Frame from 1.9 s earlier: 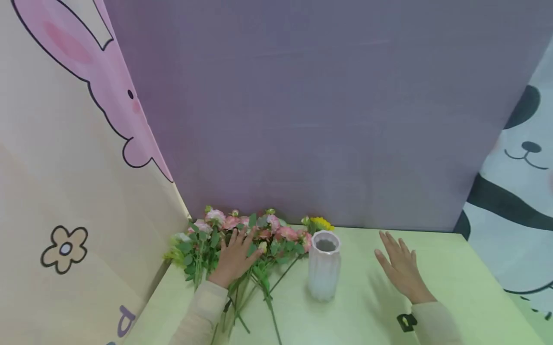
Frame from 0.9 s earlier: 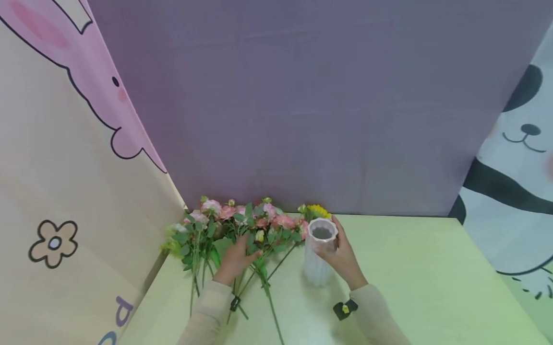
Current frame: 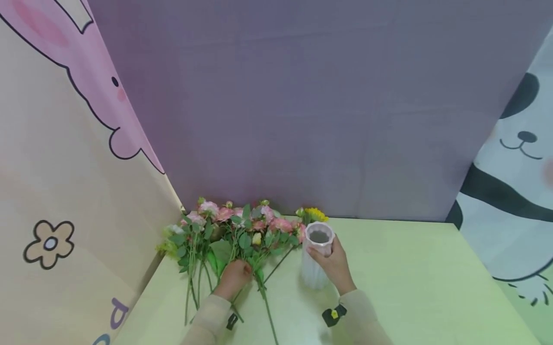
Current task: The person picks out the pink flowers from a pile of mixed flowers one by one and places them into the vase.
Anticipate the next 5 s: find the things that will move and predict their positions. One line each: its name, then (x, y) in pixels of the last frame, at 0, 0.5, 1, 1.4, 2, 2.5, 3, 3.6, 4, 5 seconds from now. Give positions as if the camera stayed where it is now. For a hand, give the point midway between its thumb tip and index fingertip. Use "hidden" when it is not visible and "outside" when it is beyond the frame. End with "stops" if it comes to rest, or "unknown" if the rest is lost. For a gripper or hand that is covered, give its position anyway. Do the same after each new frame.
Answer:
coral pink flower stem with pink bud: (270, 240) (271, 238) (270, 231) (269, 219) (274, 209) (297, 213) (315, 220) (318, 221) (322, 219) (330, 217)
left hand: (252, 272) (254, 276) (255, 268) (257, 258) (266, 253) (287, 260) (305, 268) (309, 269) (311, 268) (301, 263)
right hand: (317, 238) (316, 238) (316, 238) (318, 238) (350, 247) (331, 255) (314, 248) (312, 248) (314, 245) (320, 239)

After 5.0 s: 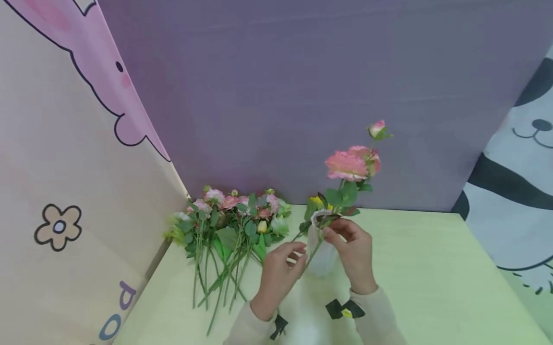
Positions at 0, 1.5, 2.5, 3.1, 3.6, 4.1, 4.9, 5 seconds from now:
coral pink flower stem with pink bud: (338, 206) (366, 180) (378, 158) (363, 170) (345, 180) (333, 188) (320, 194) (320, 194)
left hand: (308, 251) (249, 256) (247, 258) (250, 257) (250, 259) (248, 261) (244, 261) (243, 261)
right hand: (327, 227) (350, 198) (365, 177) (351, 191) (337, 200) (329, 206) (322, 211) (322, 211)

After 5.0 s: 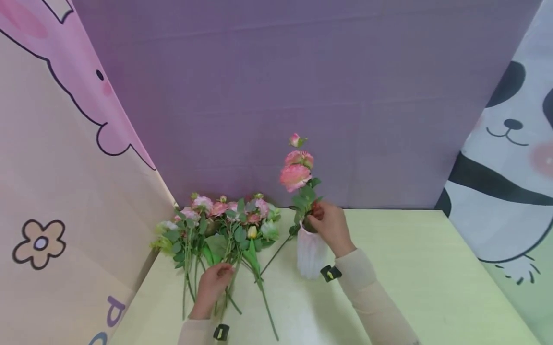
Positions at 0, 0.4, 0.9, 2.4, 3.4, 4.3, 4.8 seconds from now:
coral pink flower stem with pink bud: (306, 199) (307, 204) (309, 212) stops
light pink flower stem with green bud: (239, 234) (239, 234) (239, 234) (240, 234) (241, 225) (248, 213) (257, 209)
left hand: (234, 268) (232, 269) (229, 269) (226, 274) (234, 271) (246, 268) (259, 269)
right hand: (311, 214) (316, 210) (328, 211) (337, 249) (333, 262) (329, 268) (325, 268)

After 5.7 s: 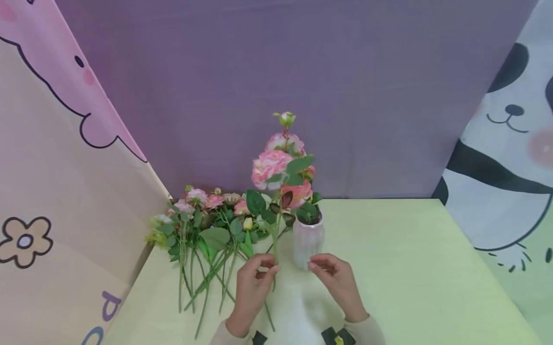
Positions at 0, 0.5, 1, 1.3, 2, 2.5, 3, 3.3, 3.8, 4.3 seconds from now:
light pink flower stem with green bud: (279, 200) (299, 196) (325, 202) (333, 209) (336, 205) (340, 201) (354, 188) (362, 176) (365, 160) (377, 151)
left hand: (281, 263) (289, 262) (304, 267) (309, 271) (312, 269) (309, 269) (273, 261) (255, 259) (248, 261) (238, 262)
right hand: (311, 263) (311, 260) (312, 248) (314, 249) (318, 244) (321, 239) (332, 226) (338, 213) (340, 194) (349, 183)

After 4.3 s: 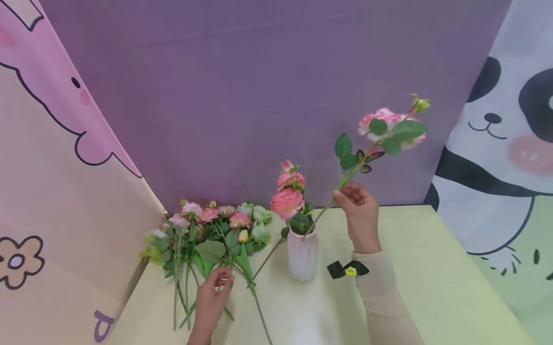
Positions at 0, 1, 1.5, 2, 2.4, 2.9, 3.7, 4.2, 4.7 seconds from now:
light pink flower stem with green bud: (365, 159) (356, 172) (342, 185) (341, 190) (344, 193) stops
left hand: (234, 273) (228, 274) (227, 275) (228, 276) (229, 278) (229, 279) (226, 282) (224, 284) (232, 286)
right hand: (339, 190) (329, 200) (320, 211) (319, 215) (320, 218) (318, 221) (316, 222) (317, 222) (320, 231)

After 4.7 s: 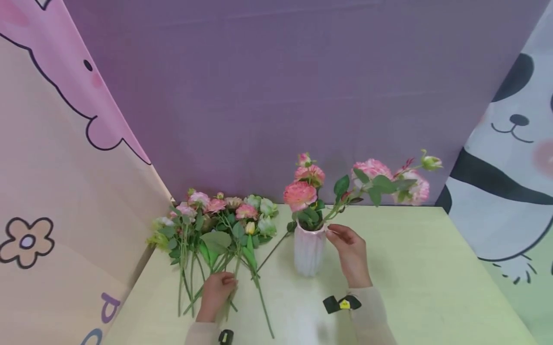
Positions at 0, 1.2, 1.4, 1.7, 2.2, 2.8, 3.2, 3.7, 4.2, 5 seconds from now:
coral pink flower stem with green bud: (236, 235) (235, 229) (235, 224) (233, 220) (234, 216) (240, 214) (247, 211) (259, 209) (265, 211) (289, 219)
left hand: (237, 278) (242, 276) (242, 273) (240, 269) (241, 267) (249, 268) (259, 268) (267, 268) (274, 271) (290, 278)
right hand: (329, 229) (328, 258) (328, 262) (327, 264) (327, 266) (325, 267) (325, 267) (321, 263) (311, 260) (297, 255)

